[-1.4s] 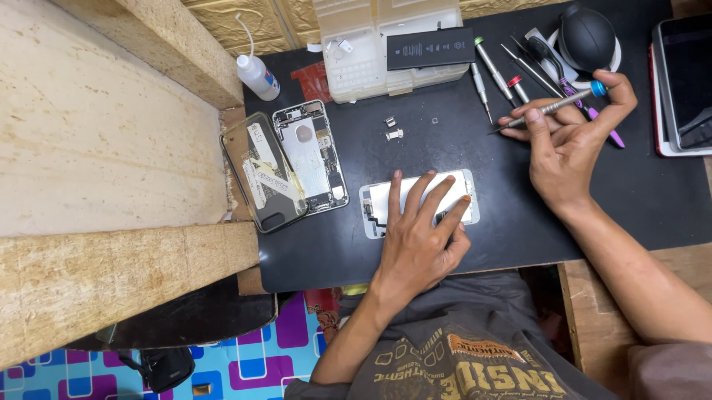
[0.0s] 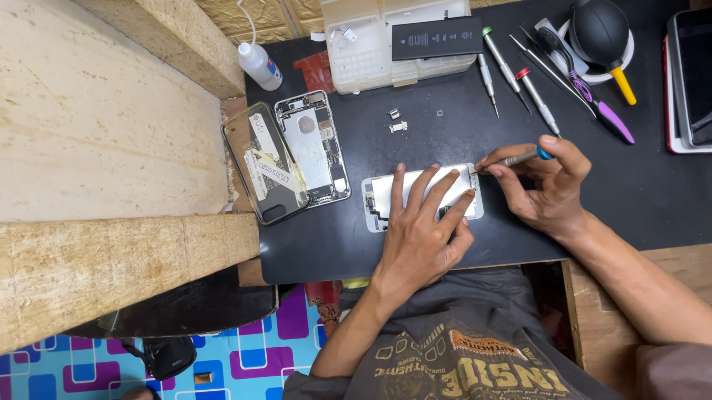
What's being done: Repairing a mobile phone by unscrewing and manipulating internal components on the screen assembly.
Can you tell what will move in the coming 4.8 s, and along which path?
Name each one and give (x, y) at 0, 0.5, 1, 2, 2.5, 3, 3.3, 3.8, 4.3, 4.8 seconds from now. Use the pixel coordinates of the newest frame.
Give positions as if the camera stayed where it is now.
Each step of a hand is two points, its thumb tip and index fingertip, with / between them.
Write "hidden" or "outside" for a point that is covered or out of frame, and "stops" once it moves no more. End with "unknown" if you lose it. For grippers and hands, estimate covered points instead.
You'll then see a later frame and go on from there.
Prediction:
white phone screen assembly: (423, 197) (423, 197) (423, 197) (434, 190) (425, 208) (433, 211) stops
blue-capped screwdriver: (515, 160) (498, 166) (493, 161) (482, 189) (475, 245) (534, 82) (514, 92) (505, 96) stops
small metal earpiece speaker: (394, 113) (394, 113) (394, 113) (394, 113) (394, 113) (394, 113) (394, 113) (394, 116) (413, 136) (431, 156)
left hand: (459, 218)/(470, 195) (458, 218)/(469, 195) (459, 218)/(470, 195) (387, 227)/(366, 201) (406, 229)/(394, 208) (411, 225)/(404, 202) (407, 225)/(402, 204) (407, 223)/(400, 201) (408, 225)/(401, 203) (422, 180)/(423, 151)
right hand: (492, 172)/(539, 147) (482, 175)/(517, 151) (484, 166)/(513, 142) (467, 231)/(487, 168) (457, 261)/(477, 223) (543, 91)/(544, 75) (513, 98)/(518, 86) (402, 111)/(397, 109) (471, 147)/(468, 141) (439, 170)/(440, 156)

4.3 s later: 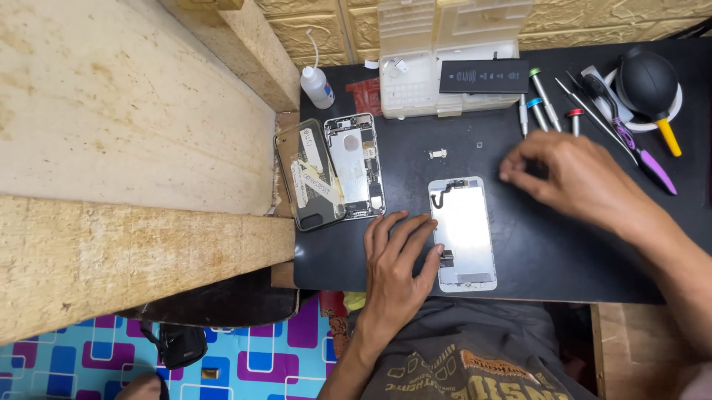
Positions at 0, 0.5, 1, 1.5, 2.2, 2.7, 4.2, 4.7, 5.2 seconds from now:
small metal earpiece speaker: (450, 163) (467, 183) (466, 183) (502, 191) (502, 197) (507, 196) (469, 182) (467, 181) (460, 181)
left hand: (440, 245)/(435, 225) (456, 204)/(461, 178) (448, 191)/(459, 178) (445, 193)/(463, 181) (446, 193)/(461, 182) (446, 192)/(461, 180) (446, 191)/(460, 181) (445, 189)/(459, 180) (450, 188)/(460, 175)
right hand: (507, 179)/(504, 173) (473, 198)/(475, 184) (474, 197)/(472, 182) (507, 203)/(508, 192) (505, 210)/(512, 192) (507, 211)/(514, 193) (468, 189)/(471, 179) stops

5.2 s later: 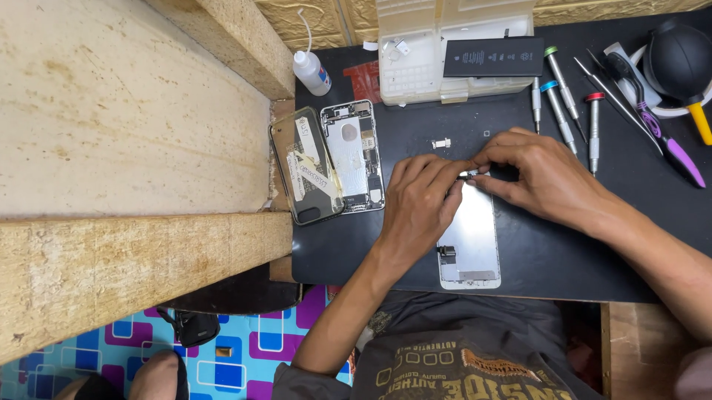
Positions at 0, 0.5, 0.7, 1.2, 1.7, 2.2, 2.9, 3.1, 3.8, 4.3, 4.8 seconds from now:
right hand: (474, 181)/(474, 170) (479, 185)/(480, 170) (478, 184)/(477, 169) (477, 185)/(477, 168) (478, 190)/(474, 179) (477, 188)/(477, 179) (484, 193)/(483, 172) (481, 192)/(479, 177) (480, 181)/(482, 171) (491, 139)/(491, 125) (478, 184)/(476, 174)

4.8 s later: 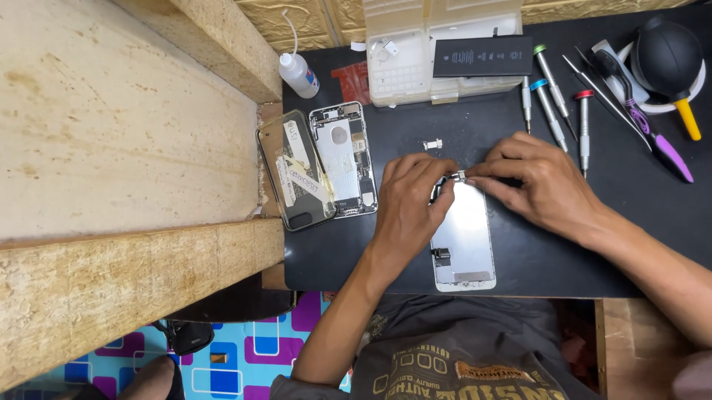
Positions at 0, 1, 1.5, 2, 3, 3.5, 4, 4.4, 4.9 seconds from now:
right hand: (471, 185)/(468, 174) (472, 187)/(469, 175) (474, 186)/(471, 175) (468, 185)/(466, 172) (470, 186)/(470, 175) (470, 187)/(467, 175) (467, 187)/(462, 176) (463, 190)/(462, 176) (457, 186)/(456, 170)

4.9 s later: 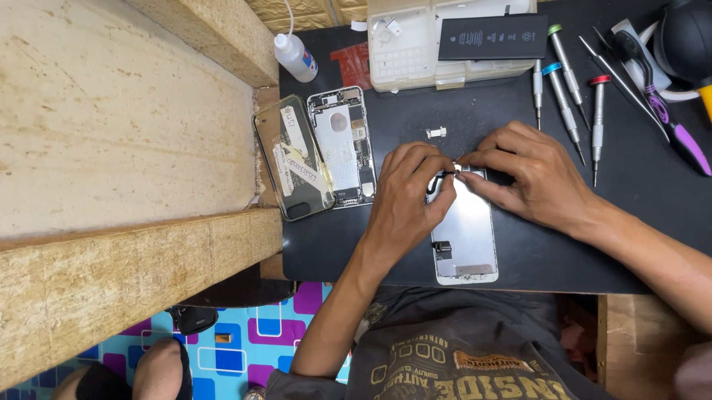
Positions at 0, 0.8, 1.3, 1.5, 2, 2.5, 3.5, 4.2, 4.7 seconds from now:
red-capped screwdriver: (599, 127) (599, 127) (599, 127) (599, 127) (599, 127) (599, 127) (602, 120) (529, 131) (520, 132)
small metal earpiece speaker: (458, 168) (459, 165) (460, 165) (459, 164) (473, 158) (474, 157) (490, 142) stops
right hand: (461, 178)/(460, 161) (463, 178)/(465, 159) (464, 175)/(464, 157) (464, 175)/(463, 157) (476, 166)/(477, 150) (476, 165)/(477, 151) (597, 125)/(618, 130) (498, 150)/(509, 141) (490, 149)/(501, 141)

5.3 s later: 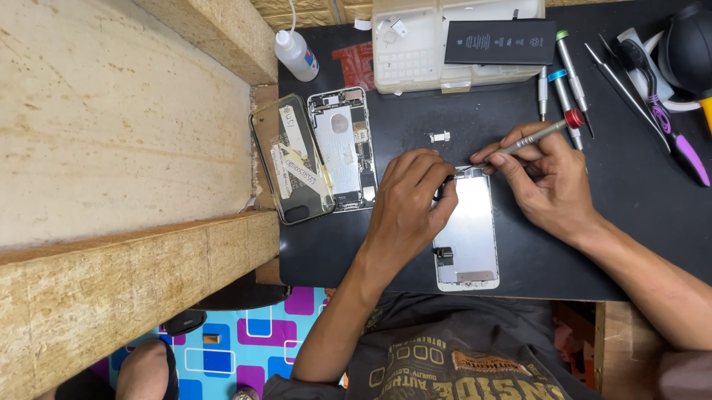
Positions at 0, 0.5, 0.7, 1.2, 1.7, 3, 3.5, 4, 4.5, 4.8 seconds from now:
red-capped screwdriver: (525, 142) (530, 141) (532, 143) (526, 158) (521, 161) (526, 163) (525, 163) (520, 161) (525, 160) (531, 158)
right hand: (494, 156)/(505, 149) (499, 153)/(510, 149) (496, 156)/(508, 150) (493, 167)/(504, 162) (490, 168)/(501, 162) (493, 169)/(499, 165) (493, 170)/(503, 163) (489, 168)/(499, 165) (491, 166)/(497, 166) (497, 167)/(506, 160)

